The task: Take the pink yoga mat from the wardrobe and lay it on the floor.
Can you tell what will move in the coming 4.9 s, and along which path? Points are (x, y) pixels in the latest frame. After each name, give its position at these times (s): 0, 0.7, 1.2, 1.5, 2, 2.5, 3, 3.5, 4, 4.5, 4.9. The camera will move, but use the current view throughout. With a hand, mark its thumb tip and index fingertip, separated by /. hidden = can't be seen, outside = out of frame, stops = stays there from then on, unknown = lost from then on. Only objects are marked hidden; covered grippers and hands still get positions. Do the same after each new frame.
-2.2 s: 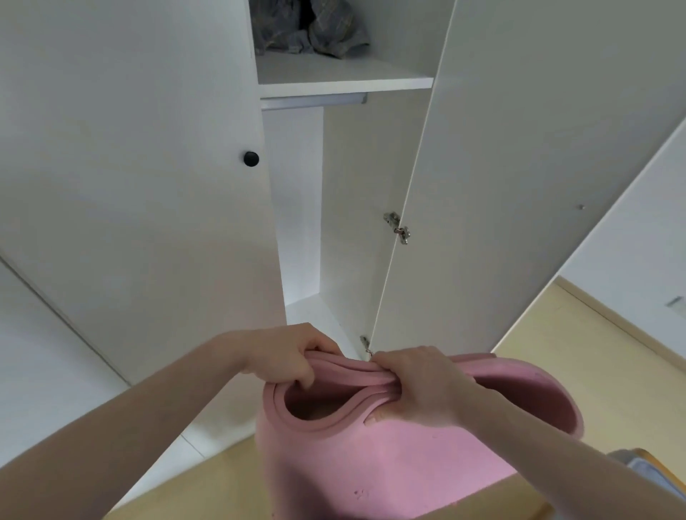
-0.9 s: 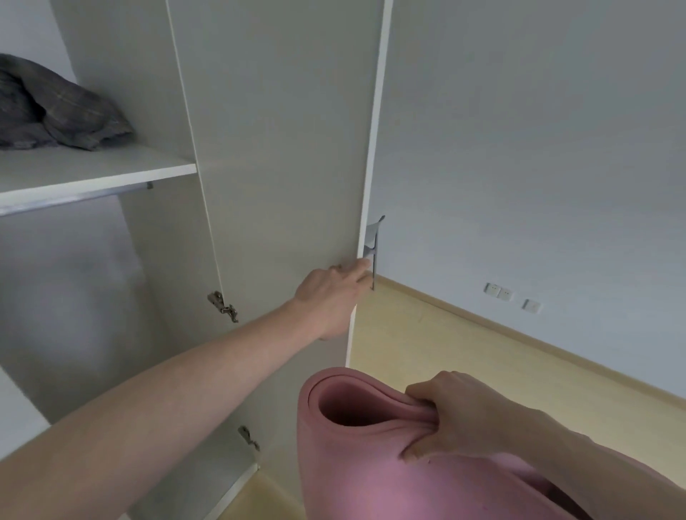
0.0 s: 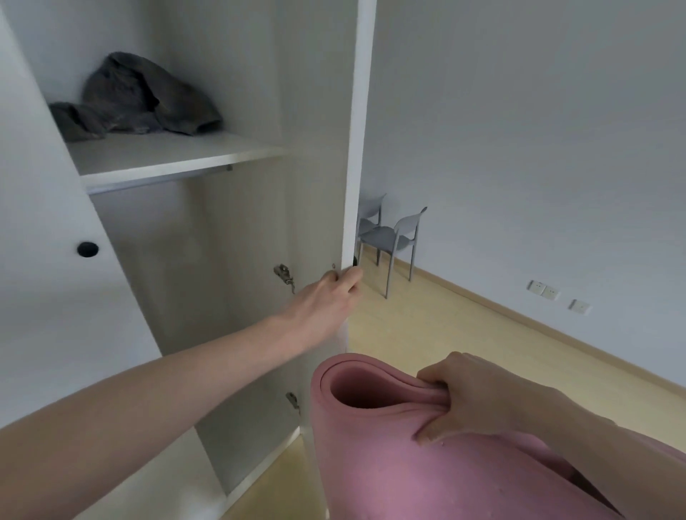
pink yoga mat: (423, 461) (266, 459) (230, 446) (234, 443) (306, 425) (402, 365) (482, 322) (496, 272) (549, 251) (574, 232) (583, 226)
white wardrobe door with black knob: (319, 209) (219, 193) (205, 191) (198, 189) (220, 203) (220, 203) hidden hidden hidden hidden hidden
left hand: (323, 304)/(344, 303) (110, 329)/(162, 287) (99, 327)/(145, 279) (85, 324)/(137, 280) (140, 328)/(170, 268) (346, 342)/(358, 283) (445, 291)/(456, 255) (488, 241)/(501, 224) (546, 224)/(555, 213) (566, 208)/(577, 196) (584, 206)/(598, 197)
right hand: (419, 438)/(446, 400) (255, 427)/(297, 392) (214, 404)/(269, 372) (223, 403)/(267, 377) (294, 380)/(331, 362) (396, 328)/(427, 321) (488, 295)/(511, 294) (519, 258)/(537, 262) (579, 267)/(605, 263) (607, 239)/(624, 241) (613, 236)/(629, 239)

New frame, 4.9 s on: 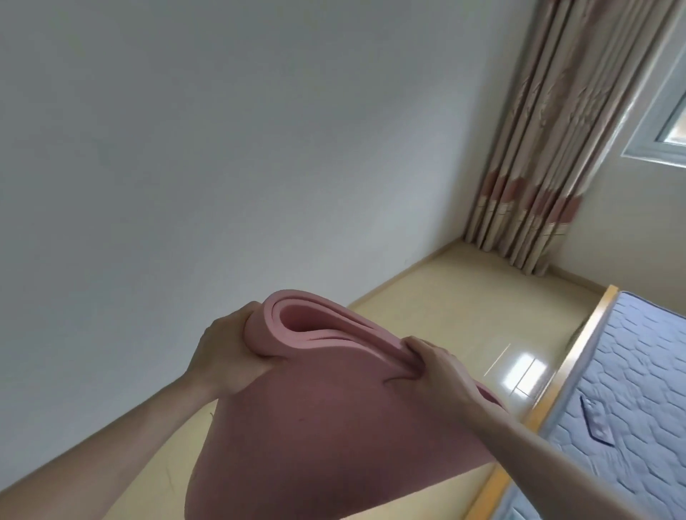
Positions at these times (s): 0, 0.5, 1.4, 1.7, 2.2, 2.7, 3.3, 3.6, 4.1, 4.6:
pink yoga mat: (332, 407) (387, 314) (446, 220) (464, 213) (504, 210) (495, 199) (471, 209) (474, 232) (479, 243) (478, 250)
left hand: (283, 361)/(282, 318) (361, 273)/(363, 246) (419, 200)/(428, 180) (434, 194)/(444, 176) (480, 190)/(484, 179) (487, 182)/(482, 177) (471, 208)/(469, 205) (479, 235)/(477, 231) (466, 254)/(464, 243) (463, 261)/(469, 249)
right hand: (388, 380)/(401, 360) (430, 305)/(442, 293) (465, 218)/(474, 212) (477, 211)/(486, 206) (516, 209)/(525, 203) (533, 201)/(544, 203) (501, 197)/(498, 211) (486, 222)/(487, 236) (501, 242)/(502, 241) (500, 264)/(500, 266)

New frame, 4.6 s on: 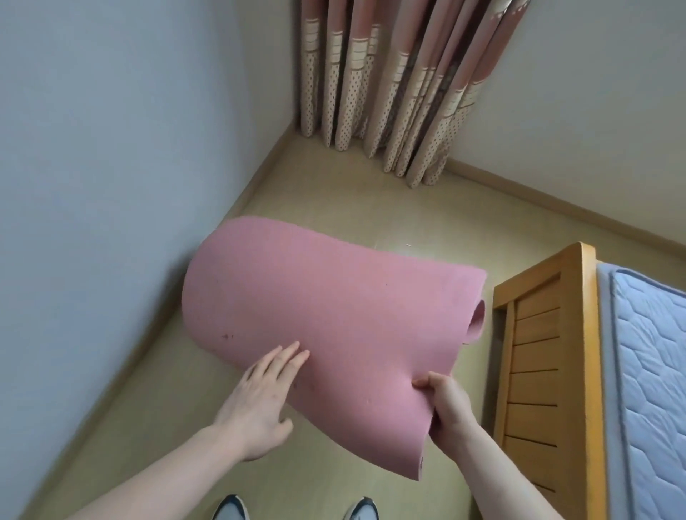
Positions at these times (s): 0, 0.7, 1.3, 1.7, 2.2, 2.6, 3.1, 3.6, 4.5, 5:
pink yoga mat: (332, 327) (319, 368) (305, 377) (307, 390) (307, 393) (327, 358) (327, 368) (317, 380) (308, 417) (291, 442)
left hand: (291, 408)/(303, 341) (315, 387)/(322, 346) (300, 396)/(306, 362) (276, 422)/(289, 353) (276, 433)/(283, 370) (315, 417)/(328, 369) (283, 352)/(299, 314) (256, 414)/(257, 406) outside outside
right hand: (413, 391)/(411, 378) (431, 442)/(446, 432) (390, 380)/(416, 349) (363, 368)/(390, 332) (369, 372)/(383, 352) (394, 316)/(387, 312) (392, 371)/(385, 367) (372, 446)/(370, 448) outside outside

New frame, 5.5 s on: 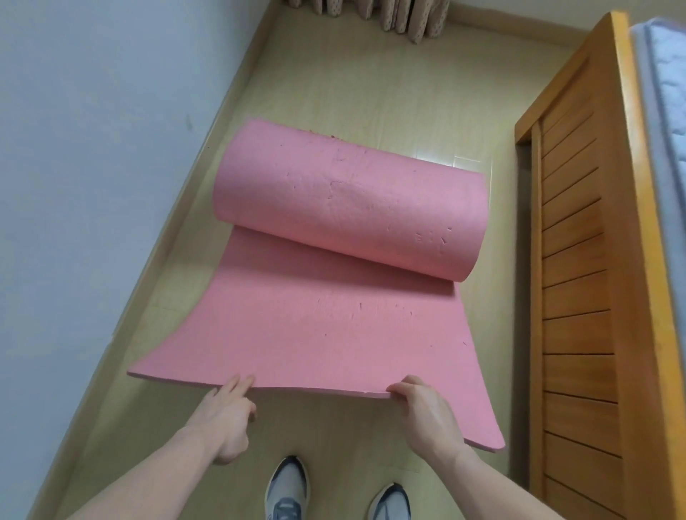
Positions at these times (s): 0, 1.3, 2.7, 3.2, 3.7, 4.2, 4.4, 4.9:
pink yoga mat: (343, 273) (332, 282) (332, 282) (332, 282) (332, 282) (328, 268) (332, 267) (344, 251)
left hand: (233, 423)/(258, 402) (266, 346)/(274, 326) (446, 319)/(426, 304) (423, 287)/(406, 283) (437, 246)/(420, 247) (428, 284)/(406, 285) (430, 263)/(405, 282) (450, 198)/(450, 212)
right hand: (411, 404)/(387, 391) (424, 350)/(425, 322) (558, 281)/(552, 252) (516, 240)/(510, 220) (489, 232)/(497, 218) (466, 266)/(469, 266) (468, 252)/(471, 259) (484, 196)/(490, 201)

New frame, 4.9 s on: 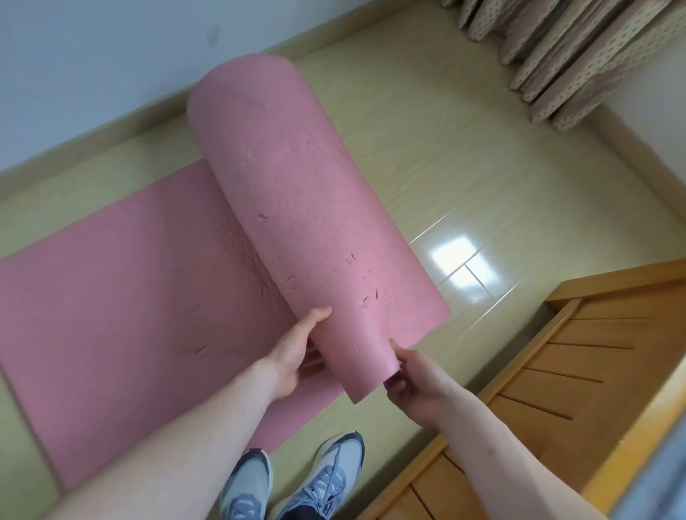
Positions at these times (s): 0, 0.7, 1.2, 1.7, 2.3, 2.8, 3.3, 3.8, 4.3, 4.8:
pink yoga mat: (247, 273) (259, 244) (317, 223) (319, 229) (317, 225) (322, 200) (374, 161) (402, 144) (399, 137) (410, 145)
left hand: (336, 315)/(339, 328) (430, 200)/(364, 233) (462, 161)/(388, 215) (450, 175)/(420, 242) (411, 195)/(385, 205) (530, 87)/(509, 96) (555, 58)/(540, 73) (514, 93)/(511, 89) (505, 87)/(499, 84) (523, 71)/(516, 69)
right hand: (387, 344)/(386, 356) (463, 286)/(445, 232) (558, 195)/(529, 172) (544, 194)/(521, 182) (582, 179)/(589, 139) (578, 190)/(561, 136) (674, 127)/(662, 116) (678, 101)/(670, 111) (669, 85)/(656, 105) (669, 93)/(657, 103)

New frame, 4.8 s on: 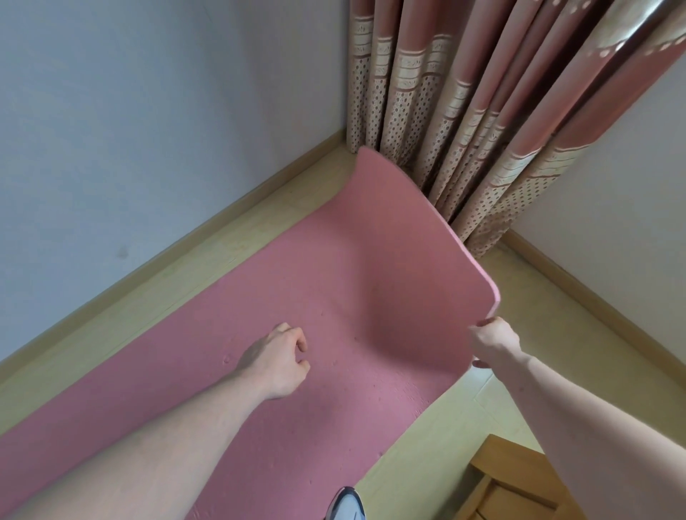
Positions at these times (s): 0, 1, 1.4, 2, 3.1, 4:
pink yoga mat: (284, 343) (293, 363) stops
left hand: (306, 355)/(305, 345) outside unknown
right hand: (474, 334)/(472, 335) outside unknown

